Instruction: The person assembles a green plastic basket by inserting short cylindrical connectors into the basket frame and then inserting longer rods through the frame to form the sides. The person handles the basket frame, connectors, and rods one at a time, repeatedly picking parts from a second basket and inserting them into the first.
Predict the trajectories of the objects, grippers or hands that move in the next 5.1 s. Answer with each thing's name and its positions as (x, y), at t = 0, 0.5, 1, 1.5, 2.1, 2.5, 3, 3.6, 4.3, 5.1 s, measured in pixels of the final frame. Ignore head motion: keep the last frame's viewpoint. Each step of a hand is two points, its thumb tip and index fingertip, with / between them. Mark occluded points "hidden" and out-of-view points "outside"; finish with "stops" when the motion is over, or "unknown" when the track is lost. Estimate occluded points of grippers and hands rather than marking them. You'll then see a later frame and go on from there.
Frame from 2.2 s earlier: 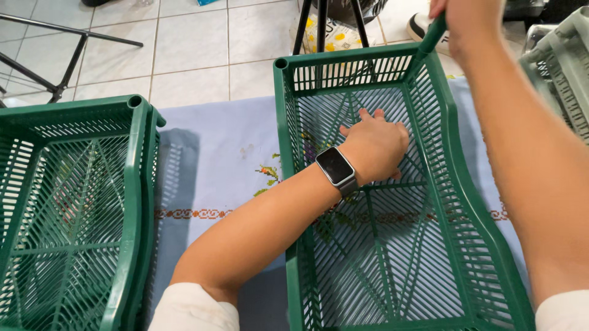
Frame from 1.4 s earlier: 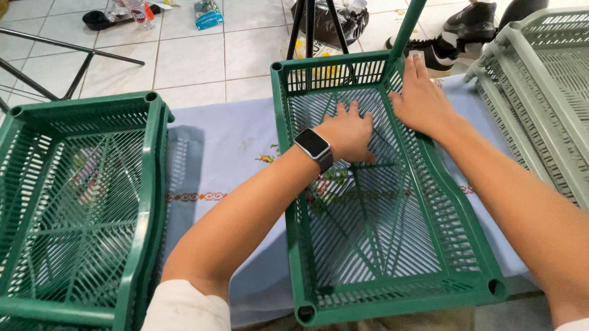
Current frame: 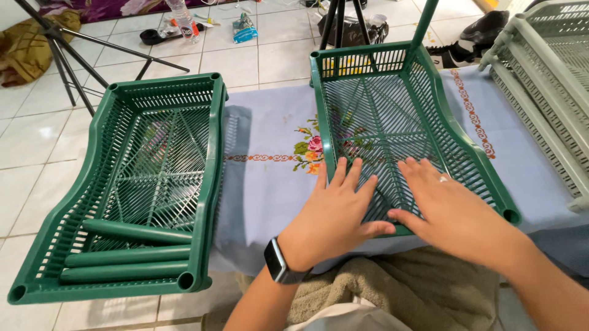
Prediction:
green plastic rod: (137, 233) (137, 233) (137, 233) (137, 233) (137, 233) (137, 233) (137, 233) (123, 220) (130, 221) (95, 195)
left hand: (391, 231)/(371, 175) (372, 280)/(363, 220) (364, 294)/(357, 231) (345, 298)/(333, 234) (261, 297)/(237, 242) (196, 299)/(162, 243) (123, 267)/(90, 234) (125, 255)/(118, 236) (131, 259)/(121, 236) (174, 269)/(135, 235)
right hand: (397, 213)/(407, 164) (373, 255)/(378, 212) (372, 269)/(368, 223) (346, 274)/(343, 227) (262, 273)/(244, 236) (202, 268)/(179, 236) (131, 237)/(122, 217) (147, 230)/(156, 226) (145, 228)/(157, 218) (135, 233)/(134, 225)

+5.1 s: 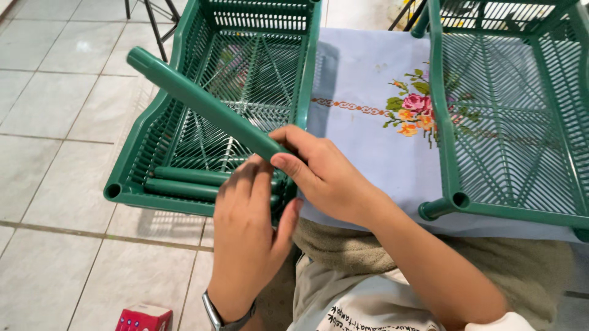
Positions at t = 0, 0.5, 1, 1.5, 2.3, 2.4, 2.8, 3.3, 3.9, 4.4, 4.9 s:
green plastic rod: (216, 110) (315, 129) (409, 124) (473, 126) (502, 119) (505, 122) (509, 122) (506, 124) (505, 124) (507, 123) (509, 120)
left hand: (297, 202)/(265, 158) (383, 227)/(363, 171) (468, 244)/(459, 167) (531, 248)/(518, 169) (540, 229)/(514, 159) (537, 231)/(512, 163) (536, 233)/(511, 162) (536, 232)/(509, 162) (535, 231)/(508, 160) (536, 228)/(511, 160) (535, 224)/(513, 156)
right hand: (273, 155)/(264, 148) (375, 172)/(348, 170) (474, 179)/(432, 165) (533, 181)/(492, 158) (537, 176)/(508, 150) (535, 176)/(509, 146) (537, 177)/(506, 147) (537, 178)/(509, 149) (534, 175)/(508, 149) stops

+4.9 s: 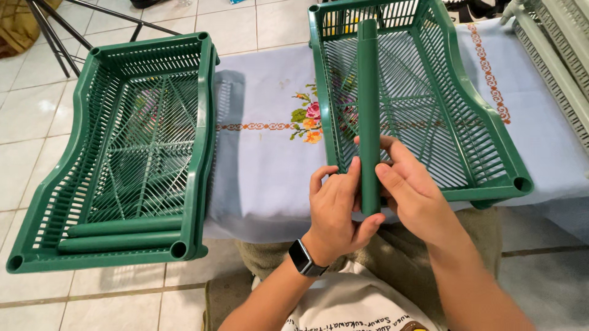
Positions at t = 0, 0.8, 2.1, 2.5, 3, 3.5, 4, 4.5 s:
green plastic rod: (369, 119) (364, 102) outside outside outside outside outside outside
left hand: (387, 215)/(354, 157) (375, 200)/(349, 138) (339, 49)/(333, 24) (310, 19)/(308, 9) (309, 20)/(300, 4) (314, 32)/(300, 2) stops
right hand: (382, 166)/(363, 144) (368, 150)/(352, 141) (337, 18)/(330, 29) outside/(328, 1) outside outside outside outside

